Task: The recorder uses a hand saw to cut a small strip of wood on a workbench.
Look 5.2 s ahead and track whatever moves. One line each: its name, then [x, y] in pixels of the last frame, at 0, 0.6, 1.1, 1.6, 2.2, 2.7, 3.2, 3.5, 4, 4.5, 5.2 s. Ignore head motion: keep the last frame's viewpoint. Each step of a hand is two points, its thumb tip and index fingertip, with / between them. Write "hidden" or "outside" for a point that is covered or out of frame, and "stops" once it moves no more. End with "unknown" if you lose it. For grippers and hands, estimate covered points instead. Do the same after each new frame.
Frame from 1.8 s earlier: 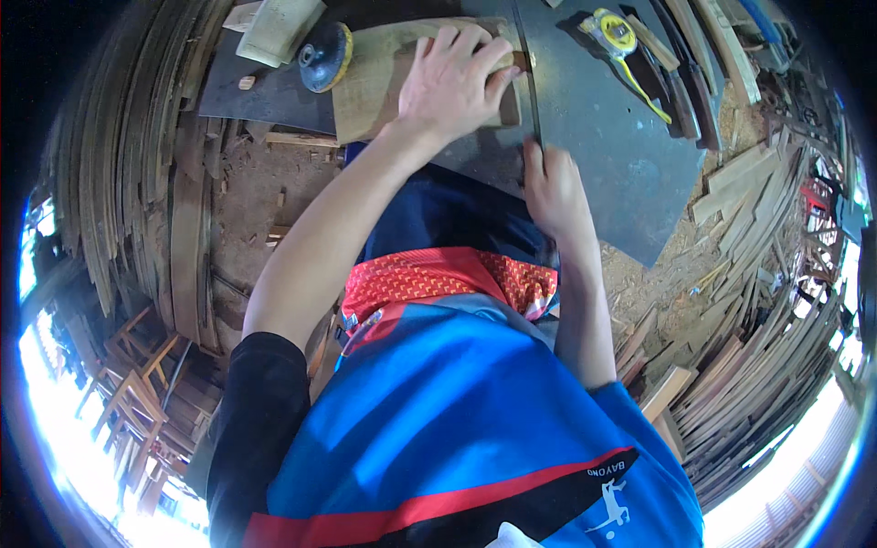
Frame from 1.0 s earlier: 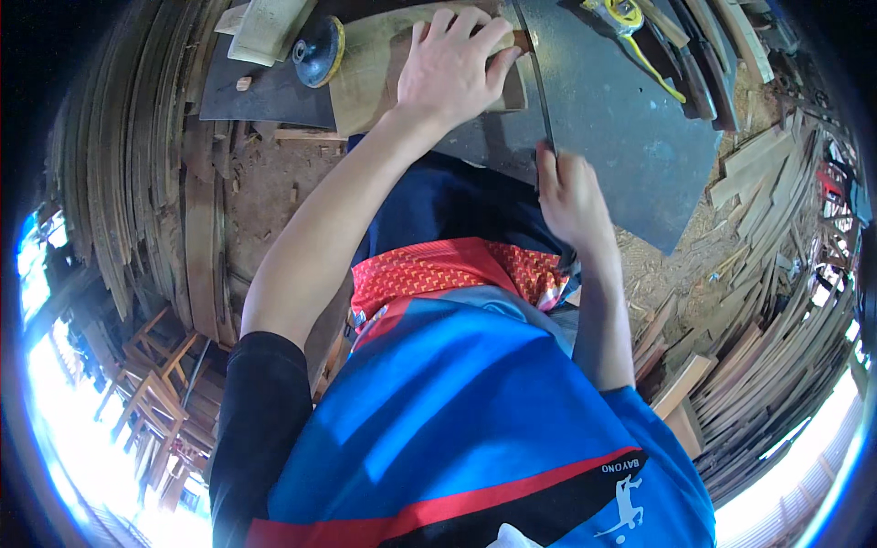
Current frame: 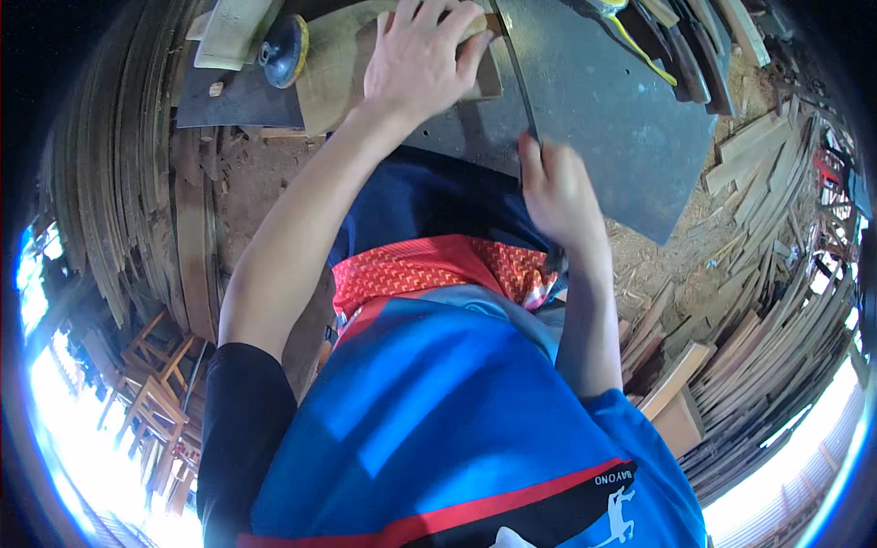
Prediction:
hand saw with black handle: [528, 110] [527, 125] [513, 85] [490, 125] [491, 71] [486, 74] [478, 74] [479, 69] [487, 70] [491, 84] [544, 116]
small wood strip: [480, 26] [482, 33] [476, 25] [465, 42] [472, 38] [468, 40] [462, 40] [469, 38] [471, 37] [458, 31] [491, 32]
left hand: [481, 30]/[476, 16] [470, 35]/[466, 15] [474, 36]/[467, 12] [457, 49]/[459, 25] [469, 45]/[465, 24] [460, 56]/[461, 24] [452, 53]/[453, 22] [465, 51]/[463, 23] [465, 52]/[460, 21] [452, 42]/[450, 17] [486, 47]/[485, 23]
right hand: [518, 142]/[521, 153] [513, 155]/[516, 154] [504, 128]/[506, 113] [492, 178]/[499, 165] [489, 118]/[496, 111] [488, 119]/[493, 111] [478, 120]/[488, 113] [480, 114]/[489, 116] [486, 119]/[496, 115] [495, 121]/[500, 139] [548, 175]/[554, 160]

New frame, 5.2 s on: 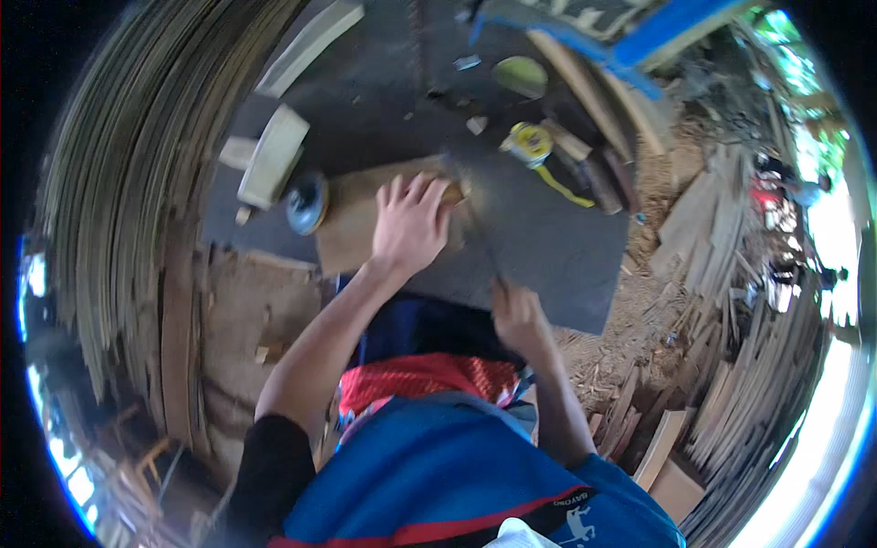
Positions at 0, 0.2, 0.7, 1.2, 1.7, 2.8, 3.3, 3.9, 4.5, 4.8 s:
hand saw with black handle: [489, 253] [470, 223] [479, 267] [472, 225] [472, 241] [471, 226] [474, 232] [478, 256] [488, 249] [494, 252]
right hand: [497, 299]/[500, 287] [473, 270]/[473, 263] [479, 303]/[477, 288] [476, 274]/[469, 254] [475, 286]/[471, 273] [466, 270]/[468, 256] [475, 287]/[473, 266] [479, 298]/[479, 281] [491, 290]/[490, 281] [498, 292]/[499, 291]

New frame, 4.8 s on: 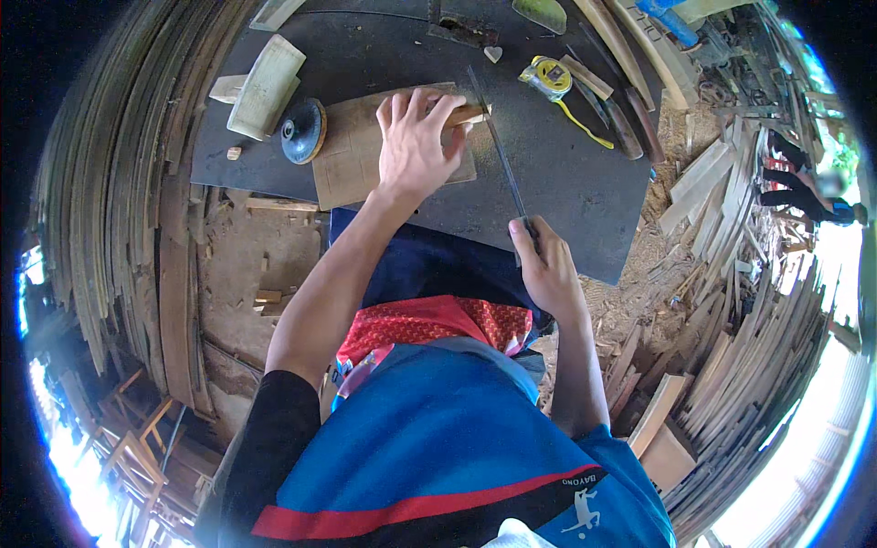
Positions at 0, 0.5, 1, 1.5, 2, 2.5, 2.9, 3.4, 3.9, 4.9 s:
hand saw with black handle: [514, 189] [513, 189] [520, 182] [516, 182] [515, 180] [516, 184] [510, 172] [502, 167] [486, 149] [481, 133]
left hand: [464, 127]/[461, 100] [463, 126]/[458, 101] [468, 128]/[453, 109] [466, 122]/[450, 113] [482, 132]/[466, 116] [475, 138]/[463, 123] [466, 136]/[460, 122] [460, 134]/[456, 120] [463, 134]/[464, 126] [467, 136]/[460, 124]
right hand: [516, 232]/[517, 232] [518, 228]/[524, 246] [523, 221]/[527, 242] [520, 218]/[526, 237] [518, 222]/[523, 229] [519, 238]/[513, 216] [513, 206]/[518, 212] [507, 207]/[511, 206] [489, 190]/[491, 197] [484, 150]/[489, 171]

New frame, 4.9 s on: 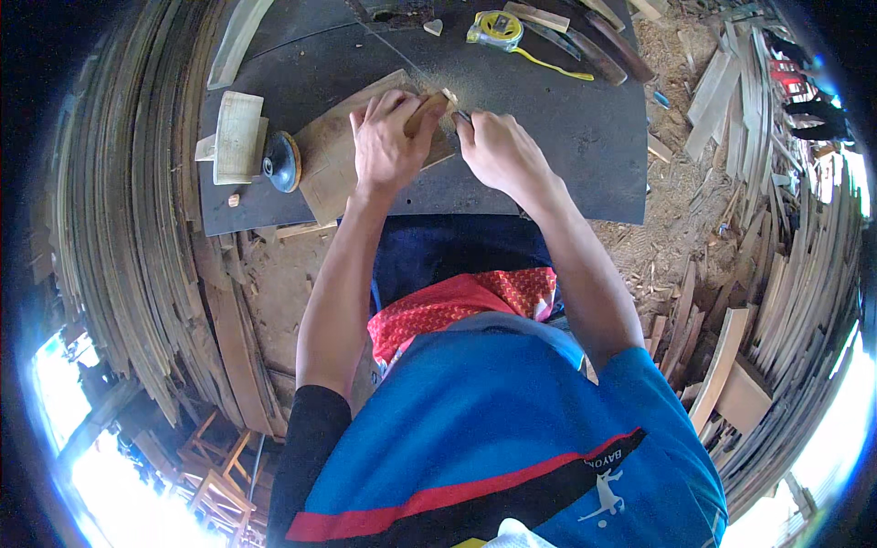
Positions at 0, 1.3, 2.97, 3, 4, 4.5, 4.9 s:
hand saw with black handle: [452, 107] [474, 126] [486, 136] [487, 133] [482, 117] [465, 103] [467, 102]
small wood strip: [429, 110] [432, 103] [437, 111] [439, 109] [452, 117] [435, 105] [436, 97]
left hand: [438, 115]/[428, 105] [440, 116]/[423, 103] [439, 125]/[426, 103] [439, 125]/[425, 103] [454, 127]/[442, 102] [440, 121]/[428, 98] [443, 108]/[423, 90]
right hand: [460, 122]/[475, 141] [475, 148]/[486, 162] [496, 160]/[501, 168] [501, 162]/[504, 169] [494, 160]/[487, 151] [473, 136]/[475, 142] [476, 129]/[470, 122]

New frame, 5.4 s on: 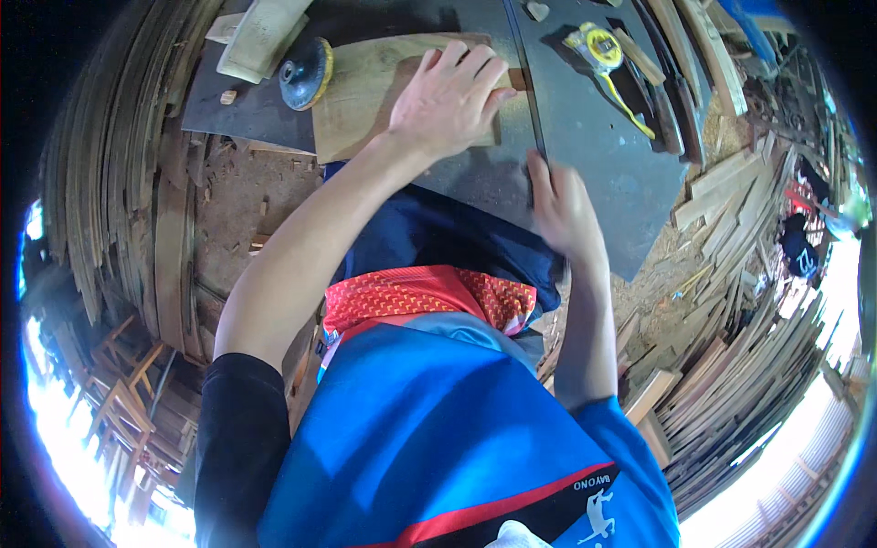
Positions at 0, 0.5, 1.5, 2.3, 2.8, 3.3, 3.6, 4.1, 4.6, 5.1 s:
hand saw with black handle: [536, 126] [546, 155] [539, 127] [541, 124] [537, 142] [560, 214] [625, 214] [613, 160] [586, 141] [580, 139]
small wood strip: [504, 81] [505, 82] [513, 80] [504, 72] [505, 76] [486, 48] [497, 65] [412, 69] [447, 48] [447, 48]
left hand: [506, 95]/[498, 72] [510, 99]/[499, 75] [515, 90]/[503, 67] [509, 83]/[499, 58] [507, 87]/[494, 64] [499, 63]/[491, 43] [494, 76]/[483, 51] [421, 68]/[408, 56] [347, 125]/[359, 69] [295, 134]/[253, 90]
right hand: [529, 174]/[524, 156] [544, 190]/[541, 208] [525, 165]/[522, 151] [535, 150]/[537, 170] [528, 177]/[527, 181] [550, 264]/[554, 270] [600, 255]/[590, 280] [603, 200]/[619, 203] [585, 181]/[617, 168] [431, 103]/[493, 31]

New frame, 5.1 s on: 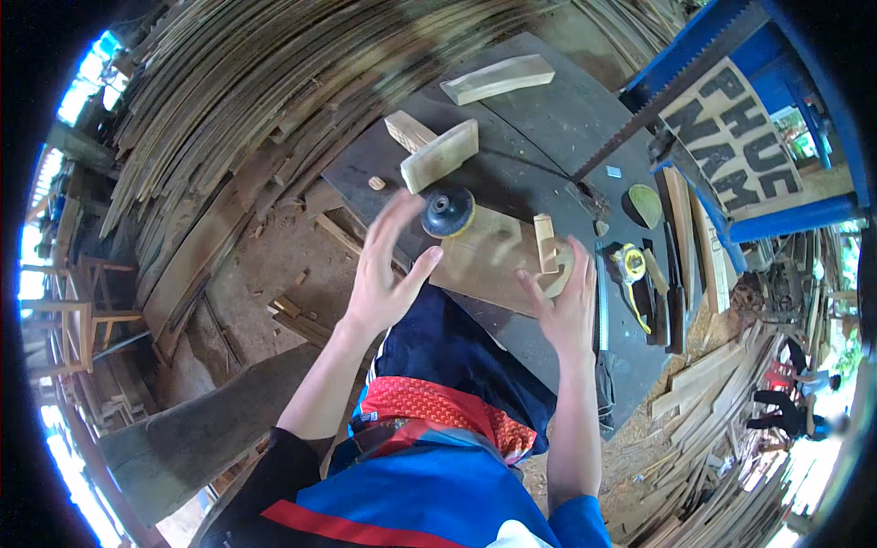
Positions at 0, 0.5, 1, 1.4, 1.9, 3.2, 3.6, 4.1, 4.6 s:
hand saw with black handle: [603, 329] [603, 329] [603, 329] [603, 329] [602, 325] [589, 330] [582, 322] [574, 325] [560, 312]
small wood strip: [545, 242] [543, 244] [518, 264] [502, 279] [506, 262] [564, 269] [541, 274] [545, 270] [548, 254]
left hand: [430, 252]/[419, 200] [375, 211]/[367, 196] [422, 280]/[416, 253] [489, 292]/[486, 273] [510, 262]/[504, 252] [572, 279]/[562, 264] [555, 283]/[545, 278] [552, 270]/[549, 247] [549, 265]/[547, 245]
right hand: [520, 275]/[574, 238] [544, 262]/[553, 246] [526, 287]/[526, 259] [506, 312]/[517, 287] [598, 359]/[618, 350] [578, 362]/[564, 371] [565, 355]/[553, 368] [560, 353]/[552, 365] [552, 342]/[555, 352]

